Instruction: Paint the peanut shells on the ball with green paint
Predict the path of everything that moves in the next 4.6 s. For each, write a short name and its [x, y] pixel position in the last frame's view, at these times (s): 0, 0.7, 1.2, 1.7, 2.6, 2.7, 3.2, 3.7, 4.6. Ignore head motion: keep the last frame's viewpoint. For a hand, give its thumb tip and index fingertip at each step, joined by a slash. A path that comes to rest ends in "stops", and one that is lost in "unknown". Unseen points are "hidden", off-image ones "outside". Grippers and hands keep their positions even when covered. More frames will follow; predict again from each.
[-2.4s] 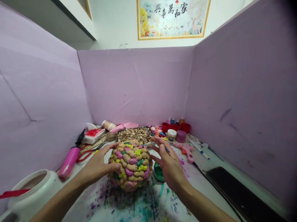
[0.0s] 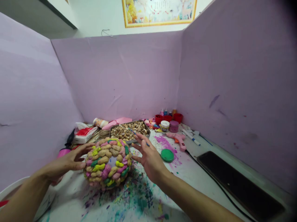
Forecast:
ball covered in colorful peanut shells: [108, 163] [117, 157] [120, 159] [117, 161] stops
thin blue paintbrush: [142, 139] [145, 133] [143, 134] [140, 134] [164, 129] [161, 132] [164, 135] [157, 148] [157, 149]
left hand: [87, 159]/[95, 145] [98, 163]/[105, 141] [98, 159]/[108, 145] [104, 155]/[111, 146] [110, 154]/[106, 142] [110, 154]/[107, 142] [109, 154]/[105, 140] stops
right hand: [141, 137]/[137, 135] [146, 135]/[140, 130] [145, 139]/[140, 132] [144, 139]/[139, 133] [174, 121]/[164, 125] [173, 124]/[163, 129] [171, 124]/[164, 134] [152, 147]/[156, 155] [152, 145]/[158, 156]

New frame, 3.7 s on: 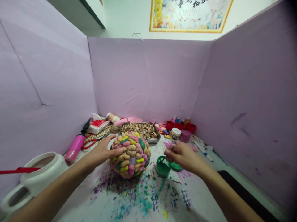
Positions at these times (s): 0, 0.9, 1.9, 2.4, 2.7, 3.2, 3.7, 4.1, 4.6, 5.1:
thin blue paintbrush: [169, 153] [170, 154] [169, 155] [169, 156] [168, 156] [169, 155] [168, 154] [168, 156] [185, 142] [173, 152]
left hand: [125, 147]/[120, 134] [126, 148]/[118, 135] [124, 149]/[120, 136] [124, 148]/[120, 136] [124, 148]/[119, 135] [124, 148]/[121, 137] [124, 148]/[121, 137] [124, 148]/[120, 136] [130, 149]/[124, 138] [138, 149]/[128, 141]
right hand: [165, 150]/[167, 160] [165, 149]/[170, 161] [165, 151]/[171, 163] [165, 152]/[171, 165] [165, 152]/[171, 164] [165, 151]/[171, 164] [165, 149]/[169, 160] [165, 149]/[170, 163] [185, 134]/[183, 143] [179, 149]/[172, 156]

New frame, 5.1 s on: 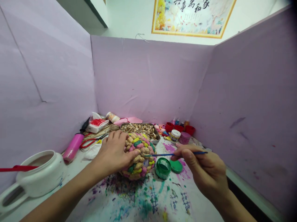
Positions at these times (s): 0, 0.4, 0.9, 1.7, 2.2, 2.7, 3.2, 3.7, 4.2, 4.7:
thin blue paintbrush: [176, 154] [169, 155] [170, 156] [169, 160] [168, 167] [169, 163] [173, 159] [185, 139] [155, 138] [154, 140]
right hand: [182, 151]/[175, 158] [175, 153]/[168, 159] [175, 154]/[168, 160] [176, 162]/[169, 165] [175, 172]/[167, 174] [177, 168]/[169, 169] [180, 162]/[173, 164] [180, 150]/[172, 145] [154, 148]/[151, 148] [150, 147]/[149, 152]

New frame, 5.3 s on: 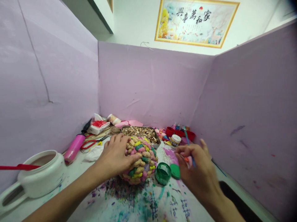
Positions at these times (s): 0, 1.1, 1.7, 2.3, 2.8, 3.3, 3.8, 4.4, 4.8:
thin blue paintbrush: [189, 147] [171, 160] [170, 160] [170, 160] [171, 162] [173, 160] [185, 152] [177, 155] [176, 154]
right hand: [179, 154]/[183, 159] [169, 153]/[173, 168] [168, 154]/[171, 167] [167, 154]/[171, 167] [169, 154]/[173, 166] [170, 154]/[176, 166] [194, 141]/[186, 151] [183, 149]/[175, 160] [184, 148]/[176, 157]

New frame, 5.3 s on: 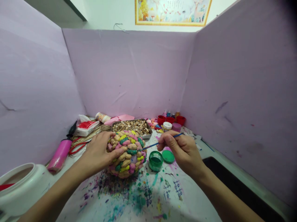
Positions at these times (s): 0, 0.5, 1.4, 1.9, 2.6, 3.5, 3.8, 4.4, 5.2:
thin blue paintbrush: [161, 142] [159, 142] [160, 141] [159, 140] [158, 144] [155, 148] [156, 149] [157, 147] [159, 150]
left hand: [125, 147]/[116, 136] [124, 147]/[116, 137] [125, 147]/[117, 136] [125, 147]/[117, 137] [124, 146]/[116, 136] [122, 141]/[114, 135] [121, 141]/[114, 136] [121, 142]/[114, 136] [125, 150]/[117, 138]
right hand: [165, 136]/[160, 147] [165, 135]/[159, 146] [165, 134]/[158, 144] [162, 131]/[157, 140] [161, 137]/[156, 147] [157, 145]/[151, 150] [157, 149]/[151, 152] [158, 146]/[152, 150] [162, 147]/[155, 154]

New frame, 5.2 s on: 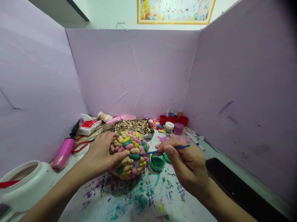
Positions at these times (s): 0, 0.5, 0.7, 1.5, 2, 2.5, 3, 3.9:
thin blue paintbrush: [162, 150] [158, 149] [156, 149] [158, 148] [161, 148] [163, 149] [162, 151] [172, 133]
left hand: [127, 150]/[120, 138] [128, 151]/[121, 139] [128, 152]/[121, 139] [128, 152]/[121, 139] [128, 151]/[121, 139] [127, 151]/[121, 139] [128, 150]/[121, 139] [121, 146]/[115, 137]
right hand: [166, 148]/[159, 155] [161, 143]/[154, 151] [160, 143]/[154, 153] [159, 142]/[154, 151] [163, 141]/[159, 151] [165, 142]/[160, 152] [164, 144]/[158, 152] [175, 133]/[166, 130]

